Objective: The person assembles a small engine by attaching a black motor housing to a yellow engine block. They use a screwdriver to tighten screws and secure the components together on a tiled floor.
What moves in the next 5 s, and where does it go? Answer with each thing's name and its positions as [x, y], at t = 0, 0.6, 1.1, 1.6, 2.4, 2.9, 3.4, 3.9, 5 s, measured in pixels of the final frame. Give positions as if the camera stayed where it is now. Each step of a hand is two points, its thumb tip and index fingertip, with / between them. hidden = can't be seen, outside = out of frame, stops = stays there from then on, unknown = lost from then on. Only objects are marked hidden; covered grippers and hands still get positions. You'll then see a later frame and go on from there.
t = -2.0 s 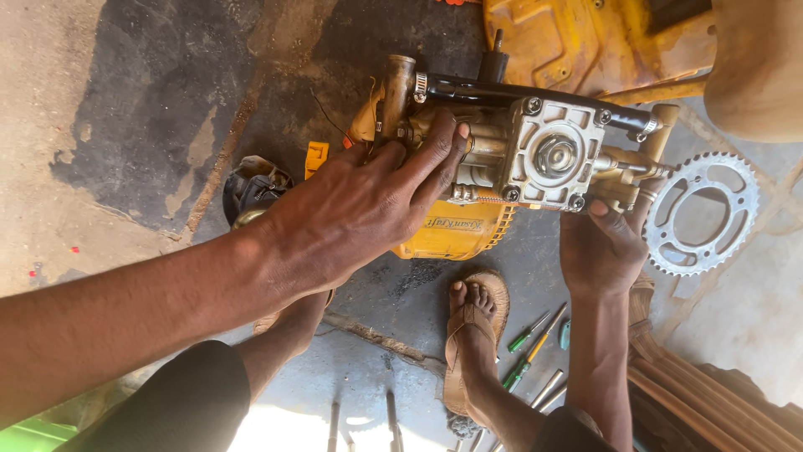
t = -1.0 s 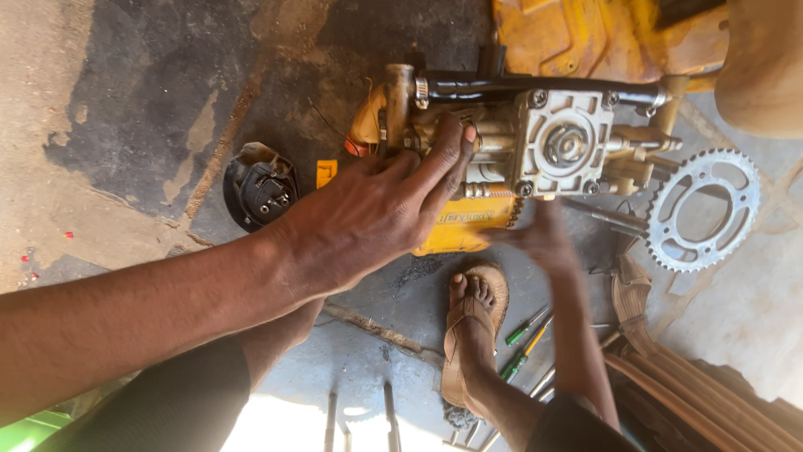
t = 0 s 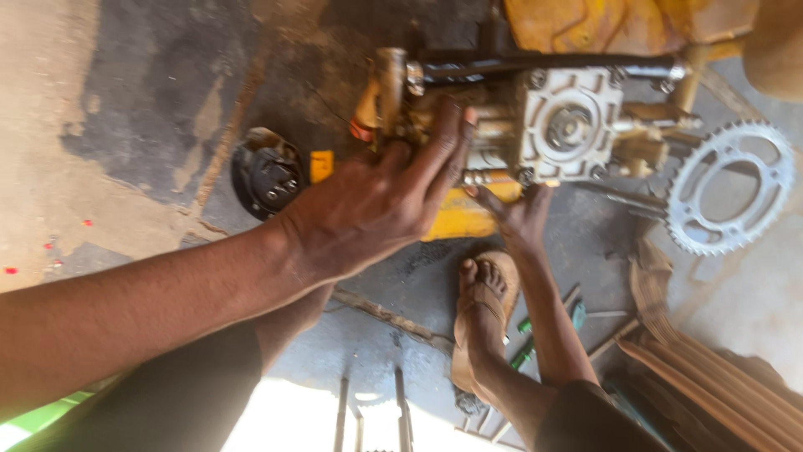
yellow engine with metal pump: [504, 148] [515, 150] [528, 149] [518, 153] [485, 133] stops
small dark screw: hidden hidden hidden hidden [378, 257] [429, 263] [484, 270] [485, 269] [476, 246]
left hand: [427, 153]/[466, 117] [281, 201]/[285, 180] [287, 206]/[292, 191] [292, 195]/[294, 185] [375, 268]/[380, 260] [310, 227]/[319, 231] [250, 189]/[274, 159] [284, 208]/[275, 199] [283, 183]/[280, 183]
right hand: [470, 189]/[504, 158] [495, 196]/[518, 177] [508, 203]/[546, 166] [507, 201]/[531, 170] [471, 259]/[490, 221] [451, 267]/[440, 264] [455, 274]/[451, 266] [456, 271]/[452, 265] [489, 250]/[483, 233]

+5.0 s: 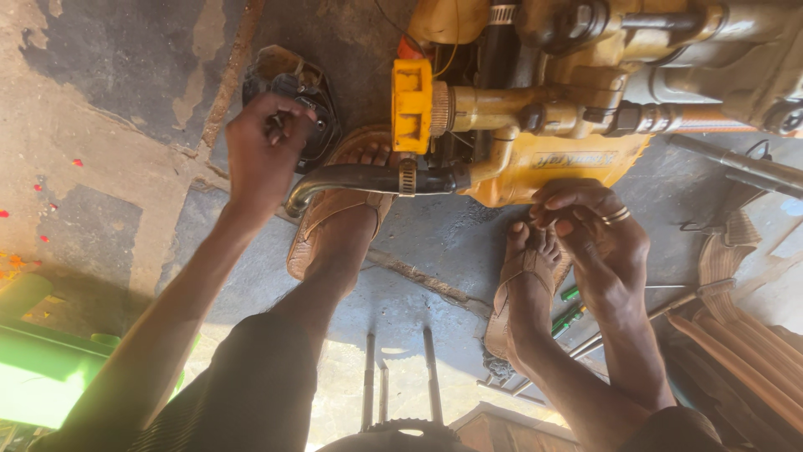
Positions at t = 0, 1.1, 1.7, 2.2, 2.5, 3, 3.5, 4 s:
yellow engine with metal pump: [590, 82] [590, 82] [590, 82] [590, 82] [590, 82] [590, 82] [590, 82] [645, 80]
small dark screw: [542, 216] hidden [507, 233] [545, 179] [539, 178] [534, 171] hidden hidden
left hand: [304, 119]/[300, 118] [325, 168]/[307, 149] [499, 247]/[492, 229] [421, 187]/[419, 173] [401, 166]/[399, 166] [386, 164]/[381, 143] [339, 86]/[335, 71] outside
right hand: [559, 223]/[553, 201] [614, 144]/[645, 127] [500, 245]/[510, 214] [534, 190]/[553, 164] [528, 173]/[550, 162] [537, 179]/[550, 168] [557, 170]/[585, 161] [564, 155]/[564, 159]

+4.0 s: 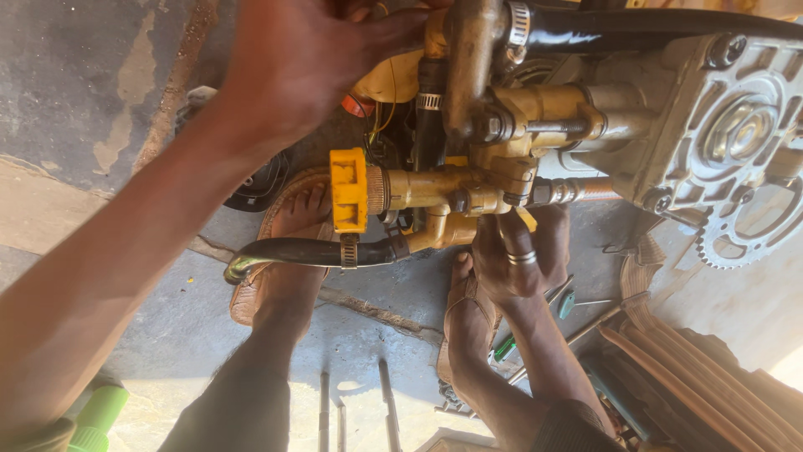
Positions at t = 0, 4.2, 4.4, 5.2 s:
yellow engine with metal pump: [558, 141] hidden [538, 138] [538, 138]
right hand: [500, 193]/[499, 199] [438, 195]/[487, 188] [463, 207]/[495, 203] [491, 285]/[490, 263]

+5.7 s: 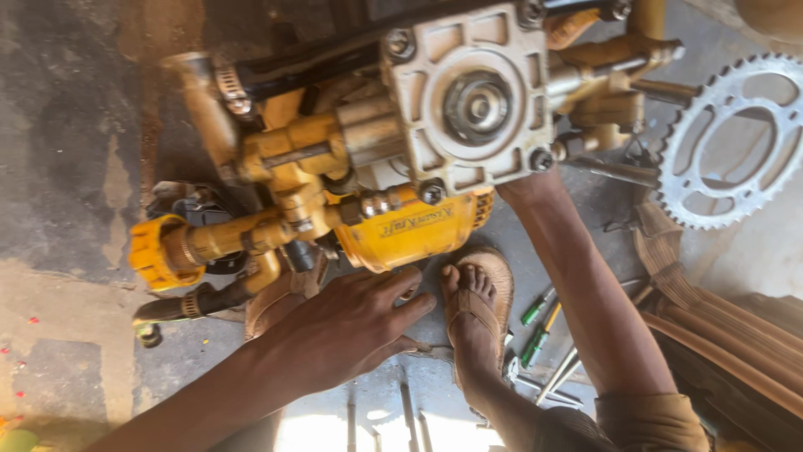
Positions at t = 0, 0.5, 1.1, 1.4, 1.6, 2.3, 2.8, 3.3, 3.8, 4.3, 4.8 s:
green-handled screwdriver with yellow shaft: [541, 335] [541, 335] [541, 335] [541, 335] [541, 335] [541, 335] [541, 335] [541, 335] [547, 309] hidden [734, 399]
left hand: [396, 348]/[423, 299] [387, 352]/[412, 300] [381, 353]/[413, 298] [389, 347]/[410, 296] [406, 334]/[406, 291] [415, 321]/[405, 284] [411, 323]/[405, 284] [400, 324]/[397, 278] [379, 368]/[393, 291] [589, 257]/[652, 134] [509, 134]/[512, 95]
right hand: [483, 79]/[492, 61] [506, 46]/[509, 34] [530, 47]/[530, 43] [523, 42]/[522, 41] [522, 32]/[520, 35] [533, 17]/[526, 31] [534, 9]/[525, 30] [573, 146]/[574, 155] [539, 298]/[556, 278] outside [724, 185]/[797, 187]

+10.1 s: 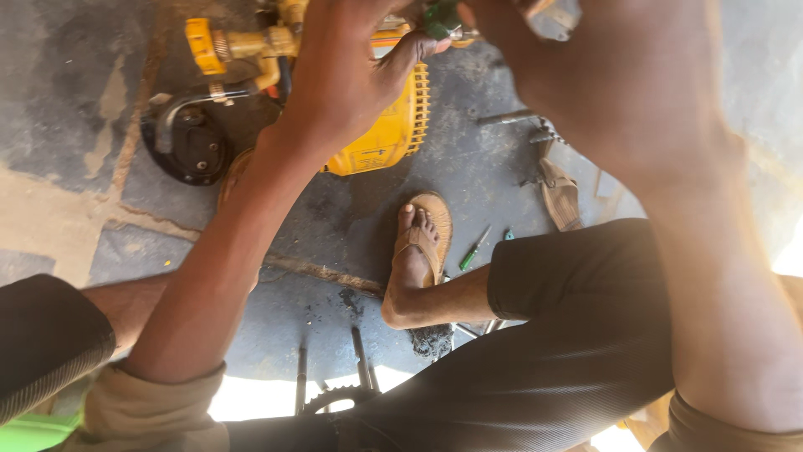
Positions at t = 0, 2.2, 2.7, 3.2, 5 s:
green-handled screwdriver with yellow shaft: [439, 20] [382, 34] [381, 41] outside outside
left hand: [434, 46]/[435, 16] [390, 55]/outside [386, 56]/[373, 11] [382, 42]/outside outside
right hand: [503, 25]/[495, 1] [390, 14]/outside unknown

